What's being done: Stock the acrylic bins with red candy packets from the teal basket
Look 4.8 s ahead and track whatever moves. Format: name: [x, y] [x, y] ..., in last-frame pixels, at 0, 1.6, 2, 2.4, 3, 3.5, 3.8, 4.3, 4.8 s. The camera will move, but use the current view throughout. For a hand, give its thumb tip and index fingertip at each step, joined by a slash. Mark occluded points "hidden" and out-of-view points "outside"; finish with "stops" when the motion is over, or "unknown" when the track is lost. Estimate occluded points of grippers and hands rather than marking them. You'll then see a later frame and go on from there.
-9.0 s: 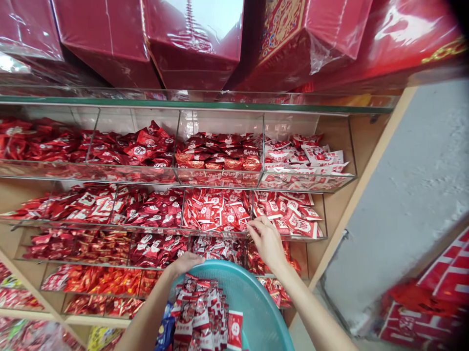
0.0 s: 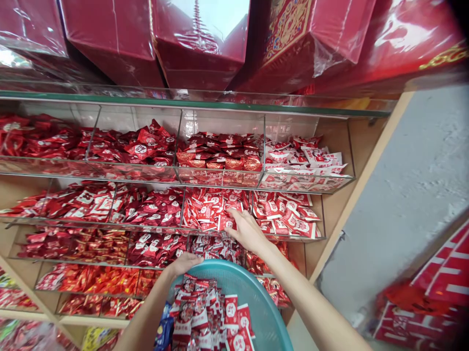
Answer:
teal plastic basket: [222, 321] [222, 316] [221, 301] [222, 308] [222, 313] [221, 314] [219, 317] [220, 341] [220, 339]
red and white candy packet: [229, 220] [244, 337] hidden hidden hidden hidden hidden hidden hidden
red and white candy packet: hidden hidden hidden hidden [211, 210] [207, 208] [210, 201] [229, 281] [237, 311]
right hand: [227, 228]/[227, 210] [246, 327]/[242, 328] [237, 310]/[232, 303] [217, 224]/[215, 221] [210, 216]/[211, 212] [207, 212]/[210, 198] [211, 204]/[217, 193] [233, 270]/[230, 263] [236, 314]/[228, 307]

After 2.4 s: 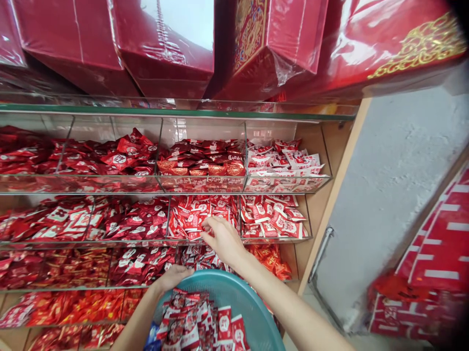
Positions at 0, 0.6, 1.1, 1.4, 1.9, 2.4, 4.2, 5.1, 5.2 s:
teal plastic basket: [214, 324] [214, 330] [213, 331] [211, 335] outside outside hidden outside outside
red and white candy packet: hidden [197, 219] [194, 217] [196, 209] [218, 293] [230, 325] hidden hidden hidden
red and white candy packet: hidden hidden hidden hidden hidden hidden [215, 304] [221, 327] [220, 322]
right hand: [204, 233]/[202, 230] [197, 226]/[198, 221] [193, 222]/[197, 206] [197, 213]/[204, 201] [222, 281]/[220, 273] [229, 328]/[220, 322] [215, 280]/[222, 288] [220, 349]/[217, 323] outside/[217, 330]

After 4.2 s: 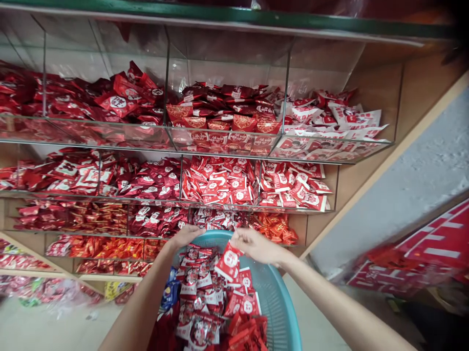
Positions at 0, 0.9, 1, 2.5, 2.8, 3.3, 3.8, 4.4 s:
teal plastic basket: hidden [226, 298] [227, 295] hidden [223, 296] [223, 292] [222, 285] [221, 285]
red and white candy packet: [229, 261] [231, 276] [230, 272] hidden hidden hidden hidden hidden
red and white candy packet: hidden hidden hidden [228, 239] [238, 276] [236, 280] stops
right hand: [230, 242]/[236, 248] [230, 292]/[226, 272] [230, 295]/[227, 277] [241, 244]/[246, 248] [257, 271]/[252, 276] [250, 271]/[247, 271] [225, 185]/[230, 194] [223, 181]/[227, 187]

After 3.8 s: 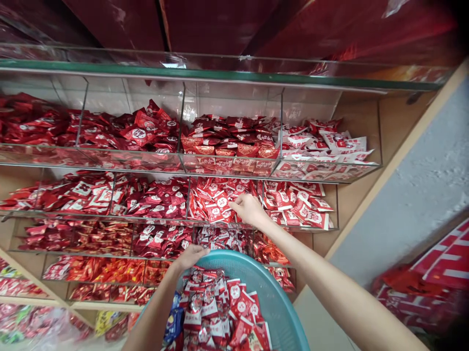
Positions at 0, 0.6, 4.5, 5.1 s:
teal plastic basket: [229, 312] [228, 312] [204, 319] [204, 315]
left hand: [211, 250]/[206, 260] [211, 250]/[205, 260] [164, 276]/[156, 291] [164, 276]/[155, 291]
right hand: [231, 204]/[236, 212] [229, 200]/[233, 206] [269, 302]/[273, 284] [202, 216]/[205, 214]

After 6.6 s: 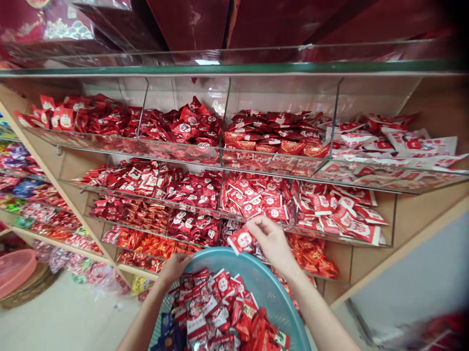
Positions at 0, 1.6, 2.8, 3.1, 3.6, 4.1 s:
teal plastic basket: [227, 312] [226, 303] [226, 311] [226, 310] [227, 302] [228, 297]
red and white candy packet: [242, 240] [247, 287] hidden hidden hidden hidden
red and white candy packet: hidden [245, 204] [233, 271] stops
right hand: [250, 225]/[248, 229] [244, 201]/[243, 209] [242, 266]/[243, 277] [259, 292]/[245, 277] [241, 252]/[240, 251] [253, 208]/[257, 208]

